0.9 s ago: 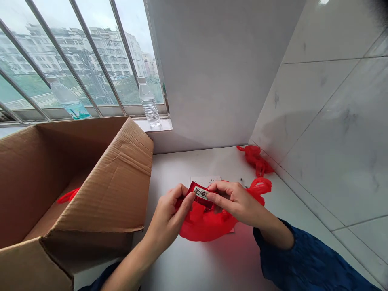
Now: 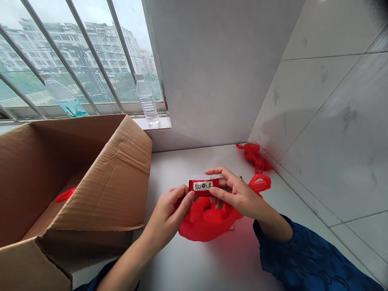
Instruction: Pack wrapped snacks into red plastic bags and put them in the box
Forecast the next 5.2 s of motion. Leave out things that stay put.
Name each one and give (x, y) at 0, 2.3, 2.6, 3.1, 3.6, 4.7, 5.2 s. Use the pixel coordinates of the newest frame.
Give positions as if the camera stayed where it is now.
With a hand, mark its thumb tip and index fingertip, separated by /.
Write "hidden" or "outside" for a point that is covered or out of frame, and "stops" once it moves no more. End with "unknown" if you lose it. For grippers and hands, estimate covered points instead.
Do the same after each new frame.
red plastic bag: (209, 221) (213, 211) (212, 210) (210, 220) (210, 221) (212, 213) (214, 213)
left hand: (194, 193)/(190, 210) (194, 216)/(194, 231) (195, 215)/(194, 229) (200, 206)/(192, 212) (199, 203)/(186, 220) (197, 218)/(201, 231) (197, 220)/(199, 232)
right hand: (210, 188)/(206, 177) (221, 198)/(220, 201) (217, 197)/(214, 197) (208, 203)/(209, 193) (208, 191)/(215, 199) (221, 203)/(220, 204) (222, 200)/(221, 202)

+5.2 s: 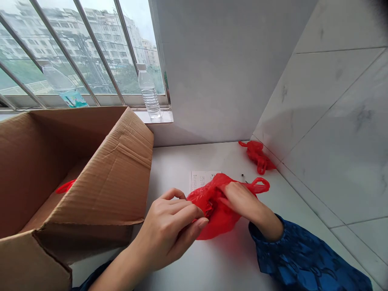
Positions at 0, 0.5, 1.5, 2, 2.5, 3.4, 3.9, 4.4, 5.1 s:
red plastic bag: (215, 210) (213, 209) (214, 214) (216, 210) (227, 199) (225, 208) (221, 209) (213, 203) (214, 213)
left hand: (200, 217)/(202, 229) (201, 214)/(203, 226) (198, 201)/(195, 211) (192, 214)/(193, 194) (179, 172)/(172, 170) (219, 182)/(220, 171) (211, 175)/(218, 169) (188, 165)/(184, 162) (204, 206)/(202, 194)
right hand: (223, 196)/(222, 199) (224, 201)/(220, 201) (220, 199)/(222, 203) (259, 183)/(259, 181) (292, 152)/(279, 162) (227, 162)/(216, 164) (221, 180)/(219, 182) (255, 221)/(260, 229) (230, 218)/(217, 195)

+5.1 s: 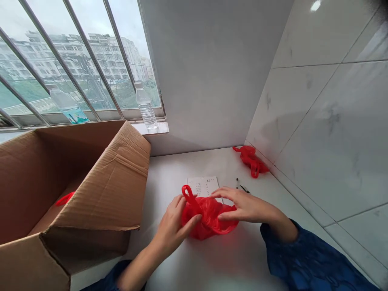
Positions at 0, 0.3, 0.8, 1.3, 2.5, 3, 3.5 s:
red plastic bag: (208, 217) (207, 218) (206, 218) (204, 220) outside (72, 216) (48, 166)
left hand: (198, 212)/(197, 200) (196, 221)/(196, 214) (183, 207)/(183, 210) (208, 219)/(209, 199) outside unknown
right hand: (222, 221)/(211, 200) (225, 215)/(213, 204) (227, 206)/(225, 210) (206, 229)/(206, 201) (226, 284)/(224, 275) (79, 279)/(65, 270) outside

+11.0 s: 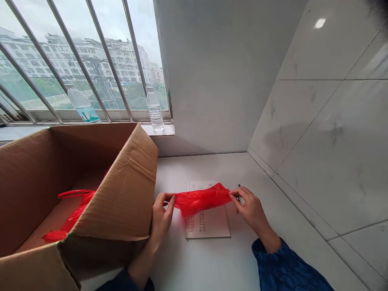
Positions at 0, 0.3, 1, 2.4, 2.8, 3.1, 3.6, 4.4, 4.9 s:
red plastic bag: (202, 200) (209, 206) (212, 204) (204, 216) (211, 213) (214, 215) (216, 212) (214, 208) (215, 204)
red and gold biscuit packet: hidden hidden hidden (200, 209) (200, 209) (200, 209) (200, 209) (209, 200) (214, 195)
left hand: (176, 196)/(178, 198) (209, 223)/(211, 206) (191, 208)/(183, 190) (188, 240)/(177, 204) (184, 240)/(159, 204) (193, 238)/(176, 202) (192, 237)/(177, 202) (191, 232)/(177, 199) (197, 225)/(201, 202)
right hand: (231, 195)/(229, 199) (217, 209)/(220, 207) (232, 197)/(233, 198) (223, 240)/(214, 235) (239, 213)/(233, 192) (245, 220)/(234, 198) (219, 210)/(209, 202) (215, 200)/(214, 203) (223, 202)/(216, 195)

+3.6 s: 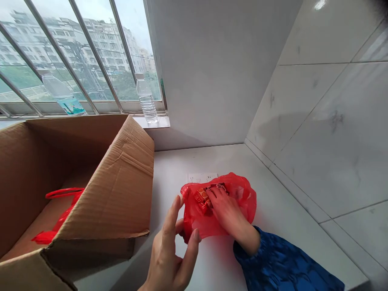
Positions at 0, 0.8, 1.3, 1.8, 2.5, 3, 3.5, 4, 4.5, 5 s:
red plastic bag: (217, 206) (215, 202) (217, 198) (223, 200) (223, 200) (223, 200) (223, 200) (223, 200) (215, 200) (216, 202)
red and gold biscuit packet: (203, 200) (211, 194) (215, 191) (195, 205) (203, 214) (207, 209) (205, 207) (205, 207) (221, 217) (209, 217)
left hand: (193, 232)/(175, 198) (191, 226)/(175, 195) (198, 219)/(200, 196) (198, 212)/(200, 210) (190, 205)/(200, 216) (188, 206)/(190, 228) (188, 206)/(185, 227) (190, 206)/(188, 226) (179, 207)/(176, 203) (193, 226)/(182, 197)
right hand: (218, 202)/(208, 194) (214, 192)/(213, 195) (223, 194)/(216, 188) (210, 205)/(201, 197) (213, 197)/(219, 212) (219, 193)/(226, 209) unknown

